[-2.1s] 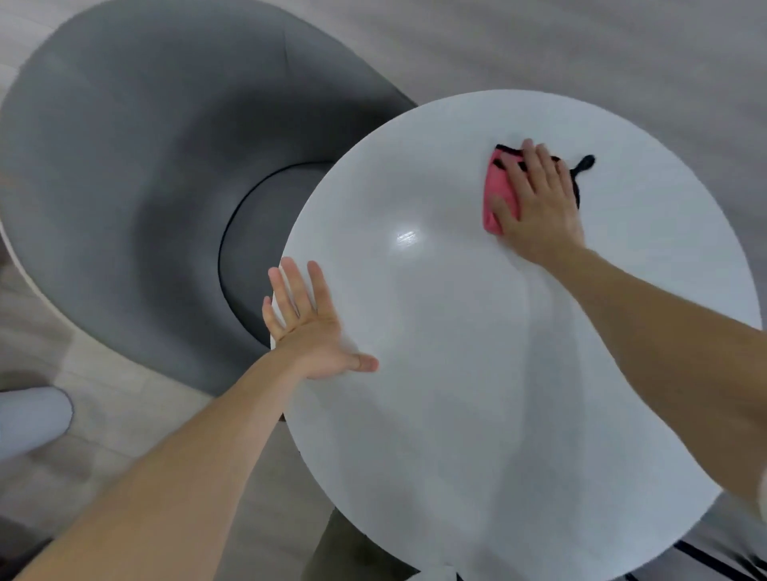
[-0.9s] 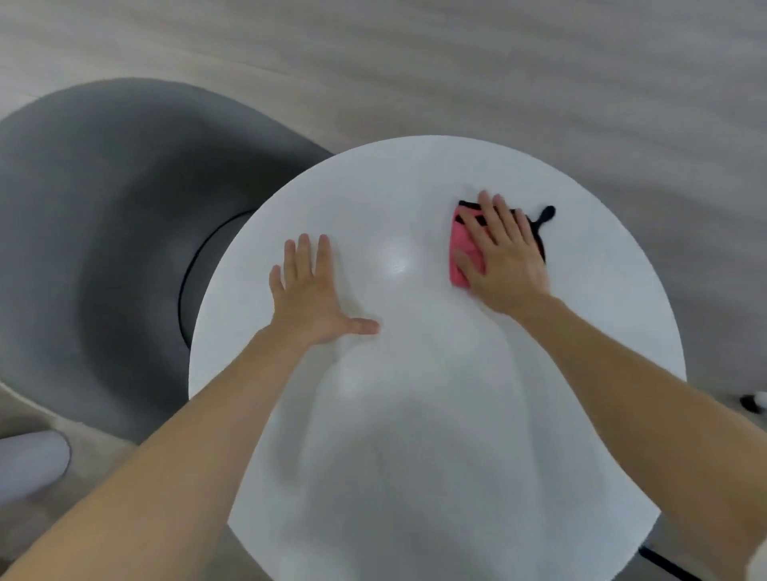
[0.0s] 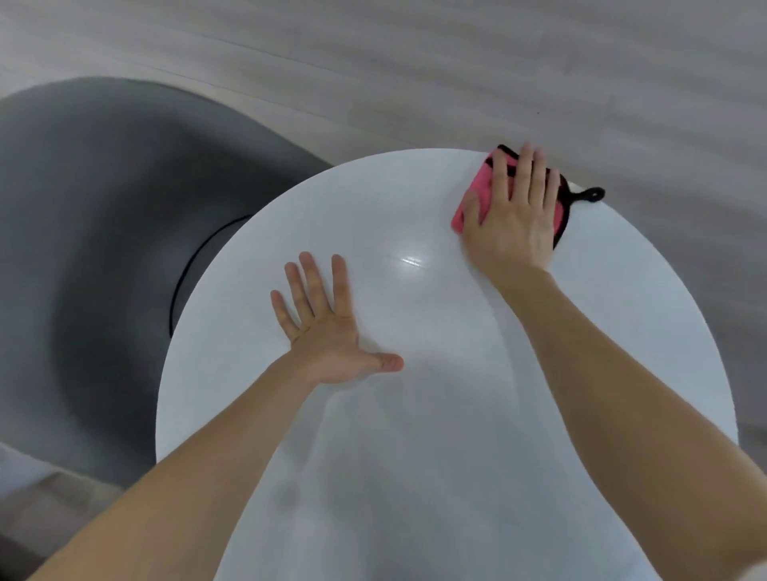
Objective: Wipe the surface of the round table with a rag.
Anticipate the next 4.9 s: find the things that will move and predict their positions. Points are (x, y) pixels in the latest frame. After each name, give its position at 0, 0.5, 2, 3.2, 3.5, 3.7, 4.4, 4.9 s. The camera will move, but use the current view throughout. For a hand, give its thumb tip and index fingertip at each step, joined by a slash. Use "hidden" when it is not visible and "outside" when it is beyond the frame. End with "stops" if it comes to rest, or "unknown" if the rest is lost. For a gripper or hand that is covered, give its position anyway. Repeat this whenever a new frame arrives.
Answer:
pink rag with black trim: (512, 198) (513, 207) (665, 296) (619, 318) (579, 479) (685, 410) (663, 375) (686, 562)
left hand: (410, 367)/(333, 258) (413, 366)/(334, 257) (485, 425)/(412, 286) (485, 453)/(422, 318) (502, 537)/(454, 355) (492, 521)/(453, 351) (498, 529)/(454, 354) (504, 535)/(456, 354)
right hand: (474, 191)/(502, 152) (472, 206)/(485, 161) (625, 284)/(666, 243) (580, 299)/(619, 260) (536, 472)/(553, 416) (640, 384)/(678, 342) (629, 351)/(668, 315) (643, 521)/(708, 502)

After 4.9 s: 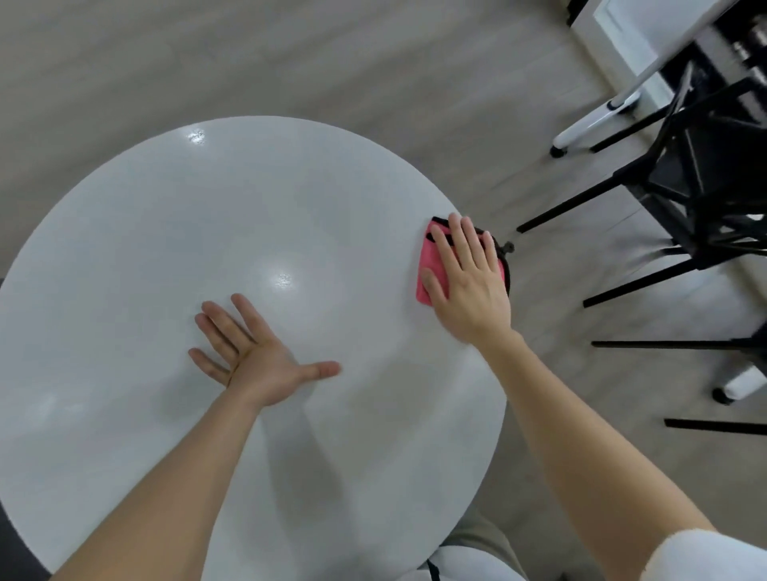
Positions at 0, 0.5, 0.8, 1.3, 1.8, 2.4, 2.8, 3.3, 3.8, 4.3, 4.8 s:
pink rag with black trim: (463, 262) (378, 311) (354, 231) (388, 272) (308, 388) (302, 423) (359, 357) (331, 376) (382, 351) (399, 369) (397, 245)
left hand: (354, 359)/(237, 297) (355, 366)/(234, 295) (268, 364)/(223, 334) (183, 424)/(180, 406) (184, 428)/(178, 407) (179, 429)/(180, 408) (184, 429)/(180, 404) (185, 428)/(181, 404) (197, 419)/(197, 400) (291, 337)/(271, 312) (333, 306)/(311, 270)
right hand: (428, 267)/(440, 222) (355, 329)/(335, 290) (318, 242)/(328, 196) (354, 290)/(343, 243) (278, 414)/(260, 367) (274, 441)/(258, 399) (315, 366)/(341, 314) (329, 402)/(332, 404) (432, 317)/(431, 295) (360, 382)/(369, 332) (354, 254)/(380, 206)

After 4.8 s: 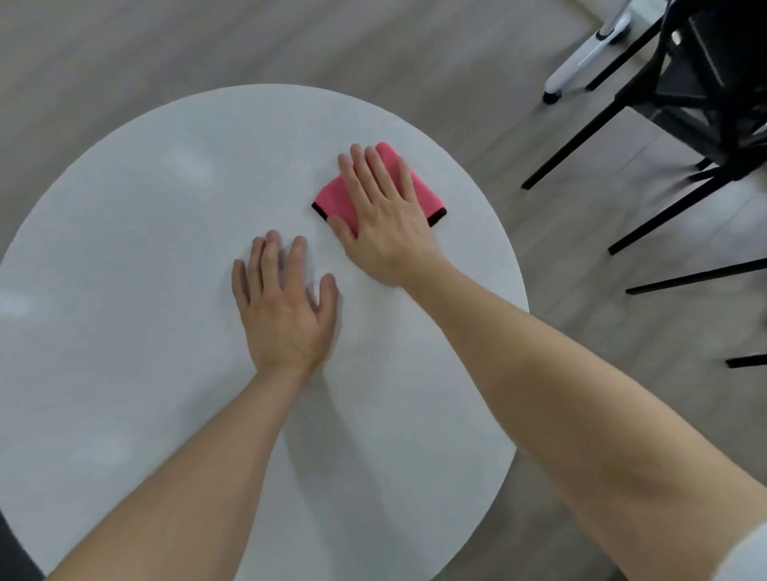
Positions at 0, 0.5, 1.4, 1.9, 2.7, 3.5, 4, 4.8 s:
pink rag with black trim: (379, 195) (342, 155) (474, 281) (444, 270) (478, 372) (457, 409) (424, 493) (374, 374)
left hand: (321, 273)/(291, 239) (318, 274)/(291, 240) (318, 274)/(291, 240) (317, 273)/(292, 240) (311, 287)/(309, 274) (293, 433)/(290, 404) (293, 432)/(290, 404) (249, 519)/(144, 435)
right hand: (333, 212)/(353, 156) (299, 160)/(328, 107) (426, 278)/(463, 227) (403, 291)/(423, 223) (427, 374)/(456, 314) (415, 422)/(418, 360) (375, 497)/(391, 432) (326, 392)/(328, 325)

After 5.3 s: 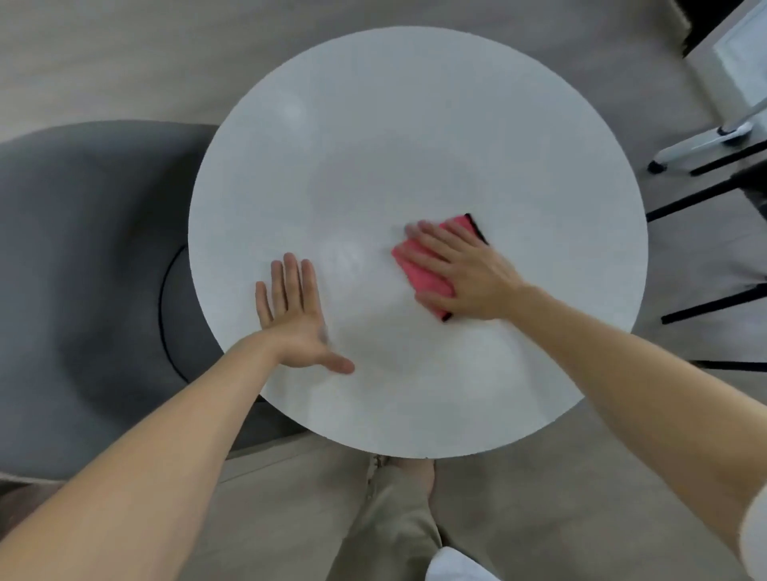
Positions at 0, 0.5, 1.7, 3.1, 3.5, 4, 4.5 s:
pink rag with black trim: (443, 262) (388, 308) (339, 236) (358, 64) (352, 86) (247, 202) (242, 230)
left hand: (362, 368)/(299, 261) (362, 367)/(298, 258) (310, 275)/(264, 173) (307, 269)/(265, 164) (309, 271)/(268, 168) (171, 275)/(165, 280) (141, 297)/(167, 283)
right hand: (417, 288)/(403, 239) (360, 339)/(339, 289) (319, 265)/(294, 228) (319, 64)/(329, 33) (314, 91)/(318, 59) (204, 208)/(217, 170) (198, 224)/(225, 184)

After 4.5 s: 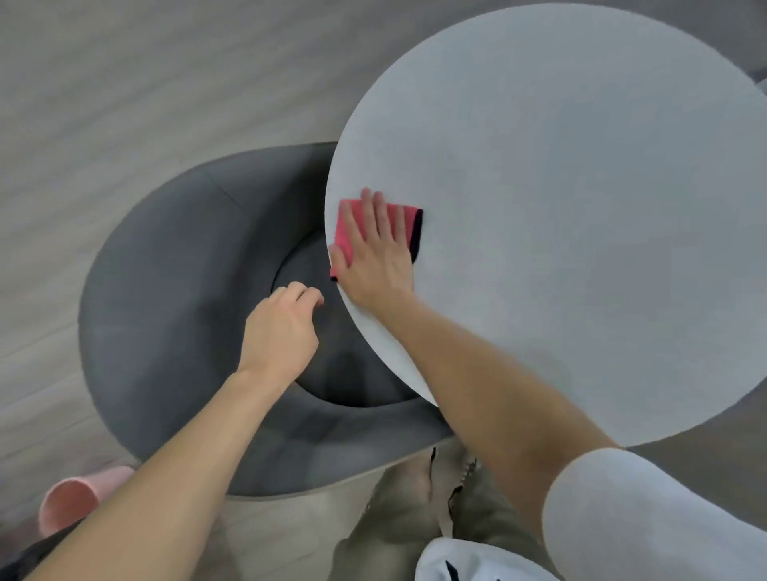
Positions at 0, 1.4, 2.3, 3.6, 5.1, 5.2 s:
pink rag with black trim: (376, 242) (593, 383) (496, 295) (666, 423) (464, 405) (472, 403)
left hand: (295, 318)/(313, 301) (408, 393)/(418, 369) (445, 266)/(434, 266) (630, 413)/(631, 399) (417, 404)/(499, 371) (397, 394)/(506, 374)
right hand: (339, 241)/(355, 199) (554, 359)/(599, 334) (459, 297)/(476, 255) (688, 451)/(697, 445) (486, 408)/(503, 428) (503, 403)/(528, 437)

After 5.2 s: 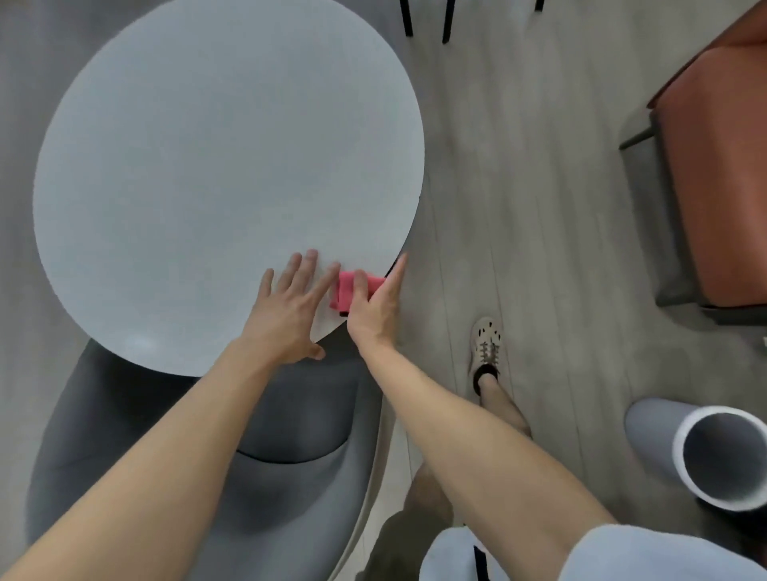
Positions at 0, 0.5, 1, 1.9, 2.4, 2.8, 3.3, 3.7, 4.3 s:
pink rag with black trim: (361, 292) (368, 287) (376, 279) (398, 219) (410, 187) (410, 156) (406, 144) (411, 152) (411, 141)
left hand: (328, 355)/(333, 255) (307, 345)/(341, 251) (305, 348)/(344, 253) (306, 346)/(344, 253) (308, 347)/(342, 254) (349, 238)/(352, 202) (373, 162)/(356, 75) stops
right hand: (363, 266)/(406, 256) (345, 270)/(391, 274) (353, 273)/(407, 257) (383, 217)/(429, 205) (397, 178)/(434, 173) (406, 146)/(440, 134) (395, 135)/(422, 117) (402, 150)/(425, 129) (404, 140)/(423, 117)

